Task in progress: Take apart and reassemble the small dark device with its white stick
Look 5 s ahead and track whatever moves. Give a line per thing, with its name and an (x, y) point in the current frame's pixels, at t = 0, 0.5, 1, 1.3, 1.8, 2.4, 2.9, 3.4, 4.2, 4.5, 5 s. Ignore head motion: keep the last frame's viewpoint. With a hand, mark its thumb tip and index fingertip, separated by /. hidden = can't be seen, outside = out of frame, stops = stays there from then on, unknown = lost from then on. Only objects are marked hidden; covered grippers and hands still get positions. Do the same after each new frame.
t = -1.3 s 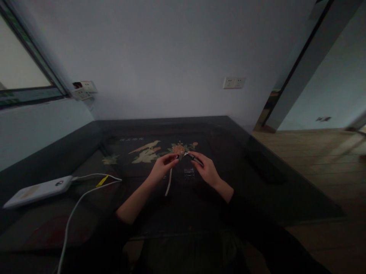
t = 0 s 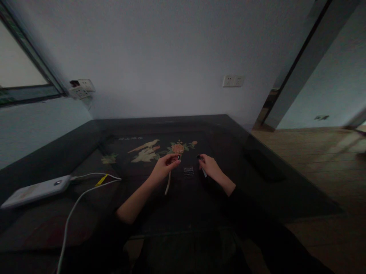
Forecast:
white nail file stick: (169, 183) (169, 183) (169, 183) (169, 183) (169, 183) (168, 175) (183, 147) (189, 155) stops
dark metal nail clipper: (203, 168) (202, 173) (201, 172) (202, 176) stops
small glossy dark nail tip: (178, 158) (179, 158) (175, 154) (174, 154) (173, 153) (167, 148) (173, 153) (182, 163) stops
left hand: (180, 161)/(180, 156) (181, 162)/(181, 156) (177, 159)/(177, 154) (176, 157)/(175, 153) (175, 156)/(175, 153) (170, 151)/(170, 148) (176, 156)/(175, 151) (183, 170)/(183, 160) (183, 169)/(182, 160) (183, 170)/(182, 161) (177, 155)/(183, 165)
right hand: (200, 161)/(197, 158) (199, 165)/(198, 161) (198, 165)/(199, 158) (199, 162)/(199, 155) (190, 160)/(188, 161) (169, 172)/(167, 166) (186, 157)/(184, 151) (182, 162)/(186, 166) stops

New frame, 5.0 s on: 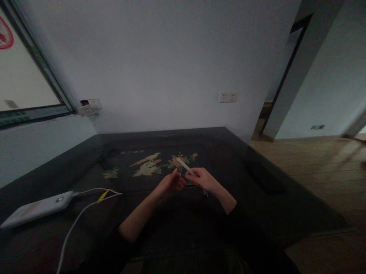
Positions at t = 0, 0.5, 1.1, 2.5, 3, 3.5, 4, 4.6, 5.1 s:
white nail file stick: (187, 168) (186, 175) (188, 162) (179, 169) (179, 170) (180, 169) (181, 168) (179, 170) (178, 171)
small glossy dark nail tip: (182, 176) (185, 184) (174, 167) (171, 164) stops
left hand: (178, 169)/(184, 179) (184, 180)/(190, 190) (172, 166)/(177, 167) (170, 165)/(174, 164) stops
right hand: (185, 177)/(186, 179) (185, 185)/(187, 188) (190, 168)/(185, 166) (182, 177)/(178, 174) (181, 178)/(177, 174) (182, 176)/(178, 173) (182, 175)/(179, 173) (181, 177)/(177, 175) (180, 179)/(176, 177)

